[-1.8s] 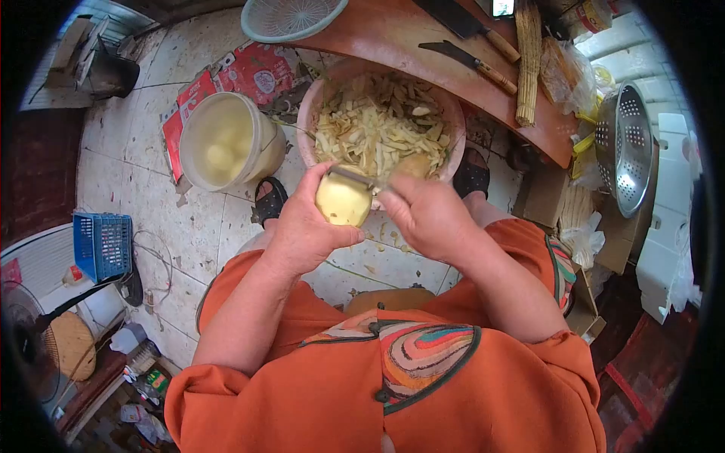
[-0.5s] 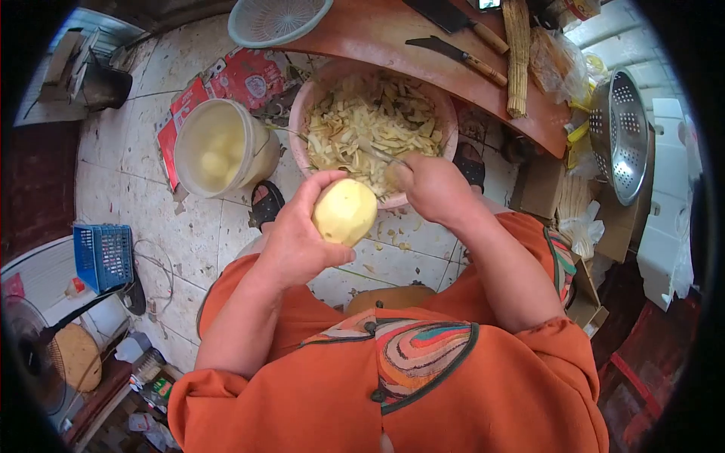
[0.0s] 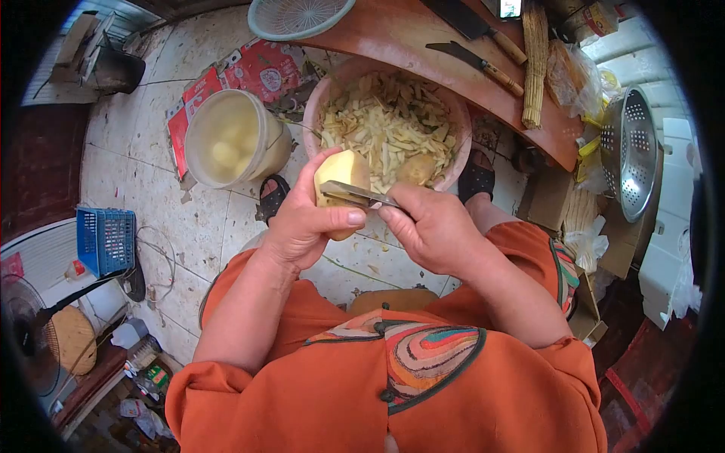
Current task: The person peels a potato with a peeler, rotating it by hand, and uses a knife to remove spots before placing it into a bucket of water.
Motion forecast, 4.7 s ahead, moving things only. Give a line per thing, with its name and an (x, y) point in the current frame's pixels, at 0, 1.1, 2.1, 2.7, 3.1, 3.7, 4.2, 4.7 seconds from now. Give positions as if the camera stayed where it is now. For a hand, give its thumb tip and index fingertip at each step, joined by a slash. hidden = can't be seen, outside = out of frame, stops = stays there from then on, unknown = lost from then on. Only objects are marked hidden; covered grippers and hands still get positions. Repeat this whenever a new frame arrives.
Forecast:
partly peeled potato: (342, 187) (339, 189) (346, 191) (341, 187) (347, 196) (344, 196) (350, 207) (338, 192)
metal vegetable peeler: (365, 197) (362, 181) (392, 152) (389, 151) (400, 151) (396, 145) (402, 145) (360, 193)
left hand: (359, 215)/(341, 149) (351, 207)/(344, 153) (364, 231)/(348, 161) (356, 222)/(335, 156) (359, 230)/(344, 164) (352, 219)/(344, 157) (369, 229)/(353, 169) (356, 208)/(337, 154)
right hand: (383, 212)/(396, 208) (384, 197)/(393, 197) (403, 164)/(410, 173) (400, 171)/(409, 179) (411, 166)/(423, 172) (405, 163)/(415, 173) (405, 165)/(416, 171) (378, 204)/(390, 203)

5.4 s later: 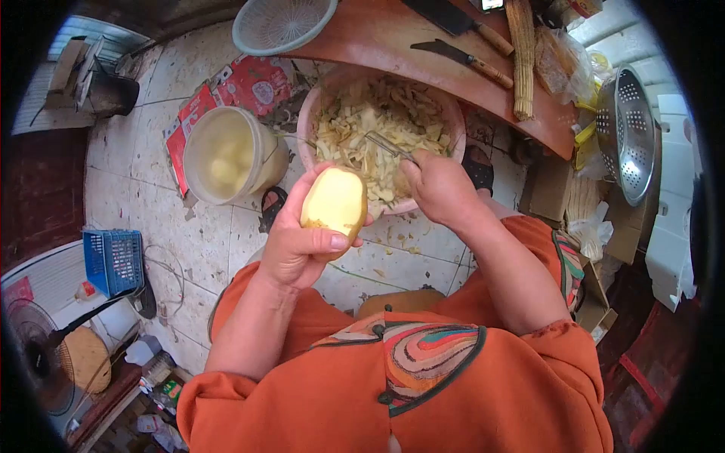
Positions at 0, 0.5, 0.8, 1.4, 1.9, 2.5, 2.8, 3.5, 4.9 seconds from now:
partly peeled potato: (334, 207) (333, 210) (331, 205) (339, 208) (333, 207) (326, 200) (333, 201) (319, 182) (336, 201)
metal vegetable peeler: (393, 149) (377, 165) (371, 160) (384, 166) (375, 169) (379, 161) (365, 173) (357, 179) (372, 173)
left hand: (339, 234)/(339, 167) (313, 213)/(339, 167) (342, 213)/(329, 166) (356, 240)/(334, 175) (359, 236)/(326, 174) (356, 231)/(316, 166) (346, 231)/(322, 167) (327, 213)/(314, 146) (346, 222)/(330, 166)
right hand: (403, 166)/(413, 172) (383, 183)/(395, 183) (383, 182)/(397, 188) (391, 183)/(401, 189) (387, 184)/(399, 189) (390, 179)/(403, 186) (381, 197)/(392, 202) (370, 201)/(387, 204) (384, 185)/(399, 184)

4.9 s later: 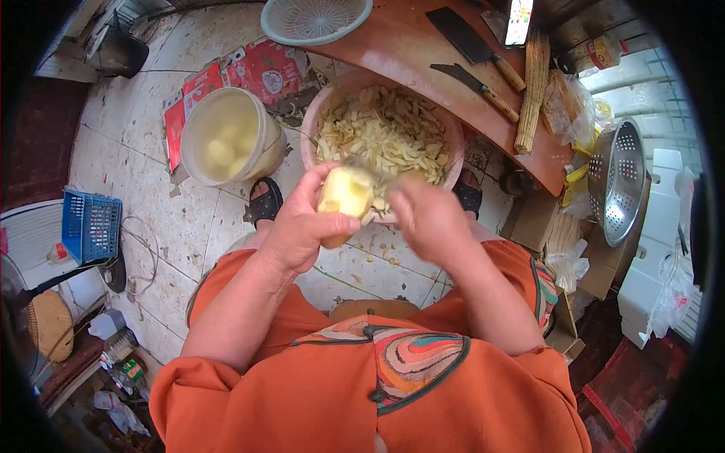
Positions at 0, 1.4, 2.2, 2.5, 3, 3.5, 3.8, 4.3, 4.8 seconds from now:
partly peeled potato: (344, 200) (329, 195) (341, 205) (333, 191) (334, 193) (336, 194) (336, 195) (342, 190) (382, 166)
metal vegetable peeler: (379, 179) (369, 179) (398, 151) (360, 197) (379, 172) (389, 160) (365, 183) (384, 162) (447, 96)
left hand: (353, 222)/(341, 165) (343, 208)/(339, 164) (354, 242)/(344, 168) (344, 218)/(331, 160) (343, 229)/(330, 158) (345, 232)/(332, 156) (340, 226)/(334, 163) (344, 225)/(344, 159) (392, 186)/(384, 136)
right hand: (391, 192)/(403, 194) (383, 202)/(395, 201) (407, 172)/(420, 178) (374, 216)/(389, 211) (390, 189)/(402, 191) (396, 182)/(406, 186) (380, 201)/(393, 204) (390, 181)/(400, 187) (458, 113)/(465, 107)

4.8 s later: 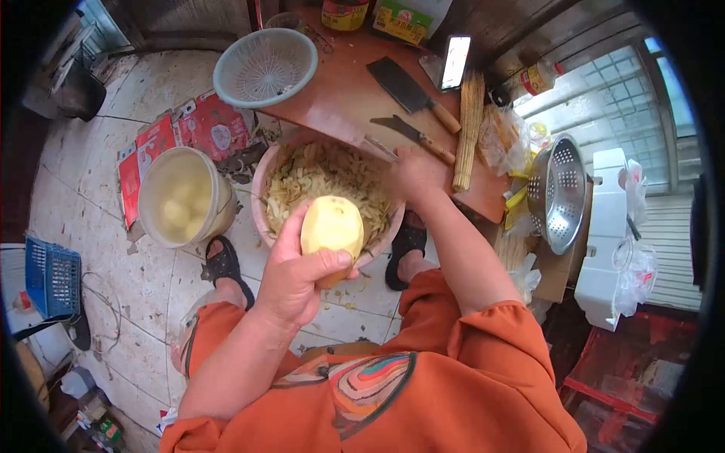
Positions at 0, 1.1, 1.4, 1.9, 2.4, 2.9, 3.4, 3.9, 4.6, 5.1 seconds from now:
partly peeled potato: (332, 234) (332, 232) (314, 235) (310, 257) (307, 264) (285, 285) (294, 262) (298, 275) (303, 263) (313, 287)
metal vegetable peeler: (386, 151) (402, 162) stops
curved knife with wooden handle: (415, 135) (411, 115) (384, 157) (323, 275) (323, 270) (339, 249) (315, 281) (331, 265) (317, 283) (342, 246)
left hand: (342, 254)/(331, 205) (343, 255)/(327, 201) (330, 255)/(320, 208) (325, 281)/(313, 237) (324, 284)/(315, 247) (296, 301)/(290, 257) (316, 284)/(298, 243) (315, 292)/(306, 259) (321, 288)/(310, 257) (326, 319)/(323, 274)
right hand: (397, 165)/(403, 158) (422, 129)/(429, 117) (390, 187)/(397, 170) (349, 279)/(347, 263) (348, 275)/(347, 257) (361, 266)/(360, 255) (336, 285)/(337, 267) (346, 269)/(343, 255) (338, 283)/(339, 272) (360, 266)/(359, 255)

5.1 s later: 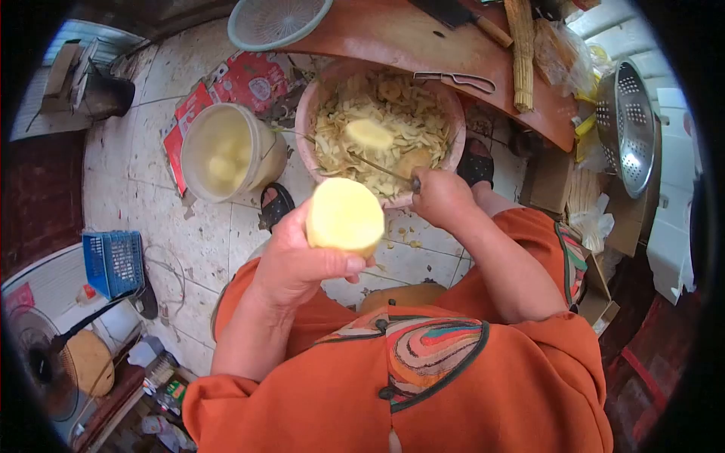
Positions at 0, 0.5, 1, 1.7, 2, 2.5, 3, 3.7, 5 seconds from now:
partly peeled potato: (344, 219) (333, 194) (335, 193) (326, 201) (320, 175) (353, 200) (306, 188) (325, 164) (325, 189)
metal vegetable peeler: (454, 79) (454, 79) (454, 79) (454, 79) (454, 79) (454, 79) (454, 79) (454, 79) (343, 183)
curved knife with wooden handle: (391, 173) (360, 202) (354, 216) (398, 160) (383, 136) (363, 145) (383, 140) (438, 36) (436, 36)
left hand: (358, 257)/(360, 203) (359, 224)/(346, 185) (359, 230)/(346, 178) (351, 245)/(329, 173) (356, 212)/(321, 154) (358, 222)/(346, 183) (291, 200)/(320, 145) (311, 171)/(336, 129) (339, 199)/(330, 155)
right hand: (415, 197)/(415, 185) (391, 208)/(392, 195) (393, 214)/(389, 199) (403, 176)/(404, 166) (378, 189)/(374, 179) (385, 204)/(367, 167) (398, 173)/(401, 169) (462, 65)/(455, 49) (372, 208)/(374, 181)

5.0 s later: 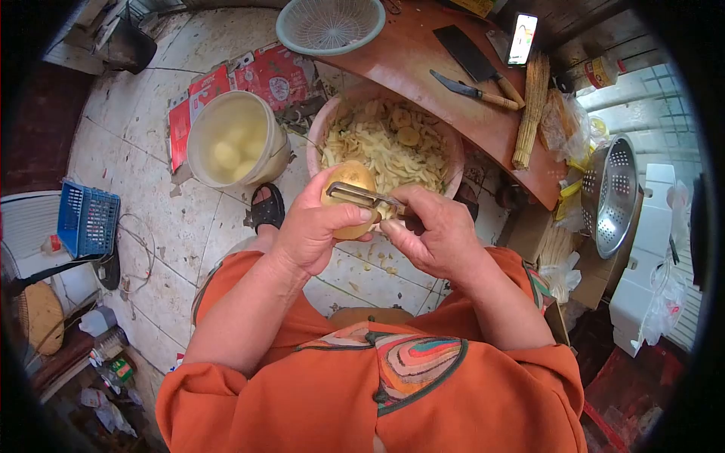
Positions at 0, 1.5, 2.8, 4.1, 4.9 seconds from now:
left hand: (365, 209)/(356, 169) (376, 222)/(353, 173) (363, 209)/(360, 171) stops

